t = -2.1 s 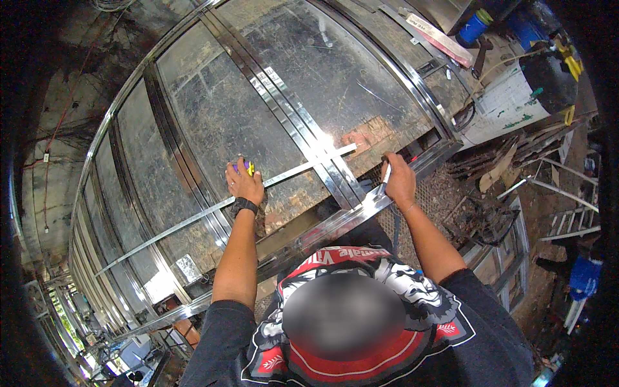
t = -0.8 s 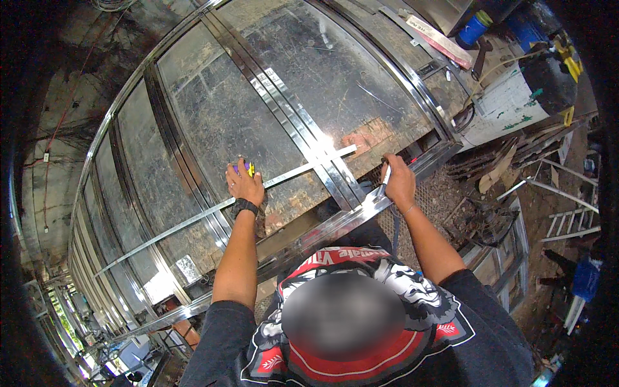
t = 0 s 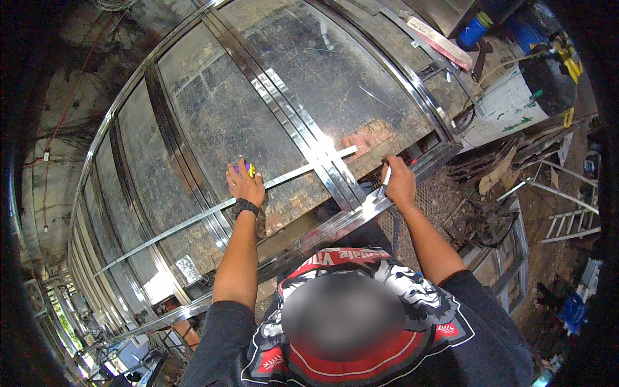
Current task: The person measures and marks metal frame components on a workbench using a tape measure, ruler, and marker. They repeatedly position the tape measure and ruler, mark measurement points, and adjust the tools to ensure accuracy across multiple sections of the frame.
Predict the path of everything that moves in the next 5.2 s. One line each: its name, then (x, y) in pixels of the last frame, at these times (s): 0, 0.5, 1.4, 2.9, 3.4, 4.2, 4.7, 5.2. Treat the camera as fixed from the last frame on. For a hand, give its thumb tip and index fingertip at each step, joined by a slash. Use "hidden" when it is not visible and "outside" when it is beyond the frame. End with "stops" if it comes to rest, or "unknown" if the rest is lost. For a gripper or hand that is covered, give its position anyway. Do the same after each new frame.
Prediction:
purple and yellow tape measure: (246, 169) (246, 169) (246, 169) (298, 206) (259, 184) (263, 192) (260, 194) (251, 200)
white marker pen: (387, 176) (387, 177) (387, 177) (392, 173) (373, 155) (375, 162) stops
long flat metal strip: (225, 203) (225, 203) (225, 203) (225, 203) (225, 203) (231, 200) (231, 197) (235, 195)
left hand: (257, 176)/(240, 159) (258, 176)/(241, 158) (258, 176)/(240, 159) (313, 206)/(302, 197) (269, 182)/(261, 183) (274, 186)/(272, 184) (275, 185)/(272, 184) (285, 181)/(283, 177)
right hand: (386, 166)/(387, 157) (386, 165)/(387, 156) (386, 166)/(387, 156) (362, 171)/(363, 161) (359, 142)/(362, 141) (363, 145)/(364, 143) stops

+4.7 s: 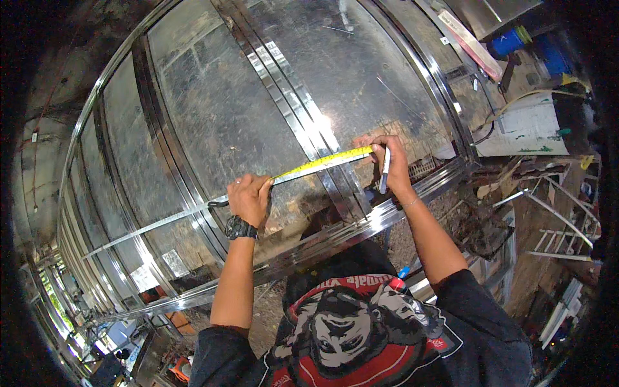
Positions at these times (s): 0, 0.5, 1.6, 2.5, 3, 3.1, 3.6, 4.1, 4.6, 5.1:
purple and yellow tape measure: (253, 192) (243, 200) stops
white marker pen: (385, 168) (387, 171) (396, 173) (363, 189) (365, 193) (365, 192) (352, 190) (347, 193) (359, 195) (365, 189)
left hand: (270, 183)/(268, 181) (282, 181)/(280, 175) (287, 178)/(285, 175) stops
right hand: (375, 146)/(376, 145) (378, 145)/(378, 144) (390, 147)/(393, 137) (327, 179)/(337, 180) (342, 174)/(351, 174) (344, 171)/(353, 172) (329, 174)/(338, 174) (322, 177)/(330, 180) (336, 173)/(344, 175) (344, 169)/(352, 172)

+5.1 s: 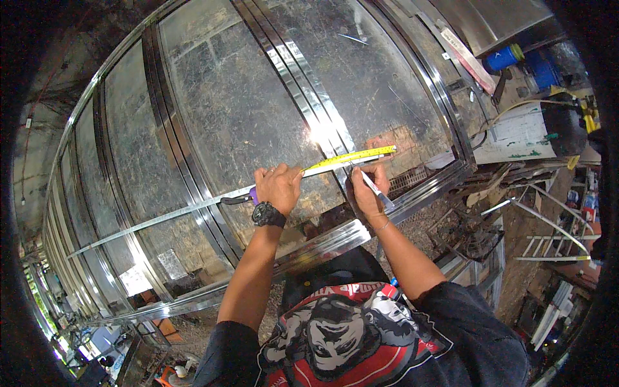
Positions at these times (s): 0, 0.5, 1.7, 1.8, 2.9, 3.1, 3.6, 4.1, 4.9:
purple and yellow tape measure: (255, 194) (256, 194) (259, 194) (259, 194) (260, 192) (260, 191) (261, 193) (261, 193) (279, 193)
white marker pen: (374, 189) (374, 188) (355, 185) (354, 186) (359, 173) (359, 173) (342, 186) (338, 186) (365, 205)
long flat metal strip: (230, 194) (230, 195) (225, 196) (225, 196) (226, 196) (225, 197) (225, 197) (225, 197) (215, 203)
left hand: (300, 174)/(299, 171) (300, 174)/(299, 172) (303, 174)/(302, 173) (303, 174)/(302, 173) (304, 172)/(303, 172) (304, 172)/(303, 172) (303, 172)/(303, 172) (302, 172)/(303, 171) (274, 169)/(272, 162)
right hand: (354, 169)/(362, 172) (355, 169)/(362, 171) (330, 174)/(339, 174) (329, 174)/(338, 174) (328, 164)/(337, 166) (328, 165)/(336, 166) (317, 177)/(327, 177) (317, 178)/(326, 177) (348, 187)/(352, 172)

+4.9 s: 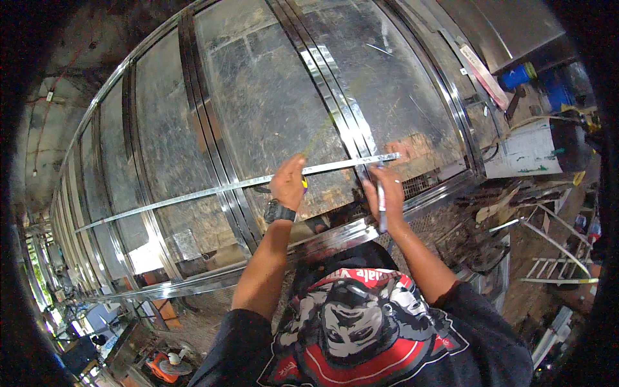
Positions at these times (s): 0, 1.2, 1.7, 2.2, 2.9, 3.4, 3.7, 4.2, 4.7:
purple and yellow tape measure: (302, 184) (277, 197) (288, 201) (284, 199) (285, 200) (284, 202) (281, 197) (290, 201) (290, 201)
white marker pen: (381, 201) (378, 178) (377, 175) (382, 207) (373, 200) (378, 203) (373, 178) stops
left hand: (300, 161)/(299, 155) (309, 172)/(301, 173) (313, 172)/(308, 173) (311, 170)/(309, 174) (310, 170)/(308, 175) (313, 174)/(309, 173) stops
right hand: (367, 183)/(372, 169) (368, 162)/(372, 153) (369, 161)/(371, 154) (374, 185)/(377, 174) (365, 183)/(367, 170) (371, 183)/(375, 171) (370, 160)/(373, 151) stops

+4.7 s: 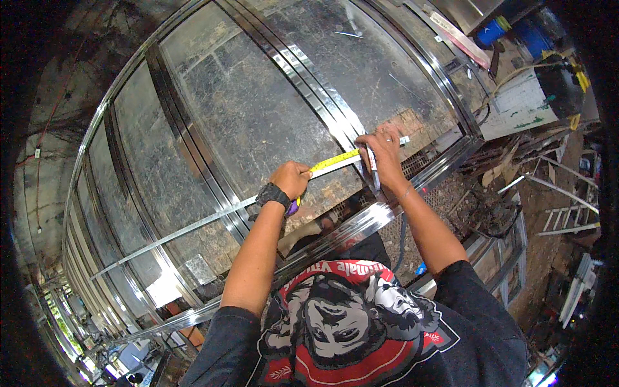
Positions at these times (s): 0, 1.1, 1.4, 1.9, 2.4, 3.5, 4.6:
white marker pen: (373, 165) (363, 171) (361, 170) (410, 146) (388, 199) (388, 197) (354, 183)
right hand: (362, 151)/(360, 140) (342, 171)/(350, 169) (342, 169)/(349, 167) (379, 134)/(381, 133) (379, 180)/(381, 174) (379, 179)/(382, 173) (334, 176)/(340, 175)

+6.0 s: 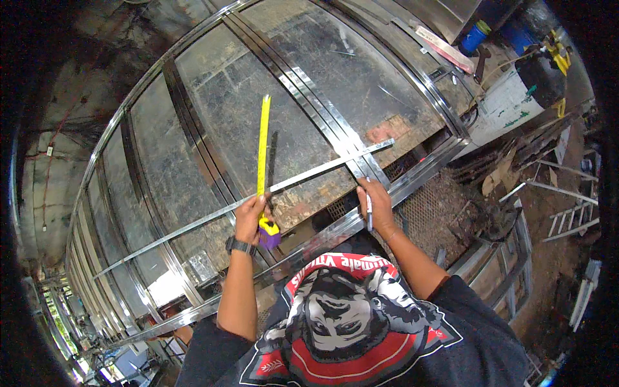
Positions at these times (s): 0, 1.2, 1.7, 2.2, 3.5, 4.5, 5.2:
purple and yellow tape measure: (269, 233) (275, 274) (253, 266) (237, 228) (246, 224) (239, 215) (238, 216)
white marker pen: (369, 210) (365, 201) (374, 199) (350, 163) (347, 167) (347, 171) (382, 202)
left hand: (263, 197)/(270, 194) (257, 248)/(263, 243) (255, 231)/(258, 234) (257, 199)/(256, 204) (264, 198)/(261, 195) (295, 183)/(294, 178) (293, 182)/(292, 179)
right hand: (360, 190)/(361, 180) (361, 187)/(361, 173) (367, 183)/(370, 170) (337, 154)/(333, 142) (336, 158)/(331, 153) (335, 160)/(331, 152) (374, 182)/(376, 174)

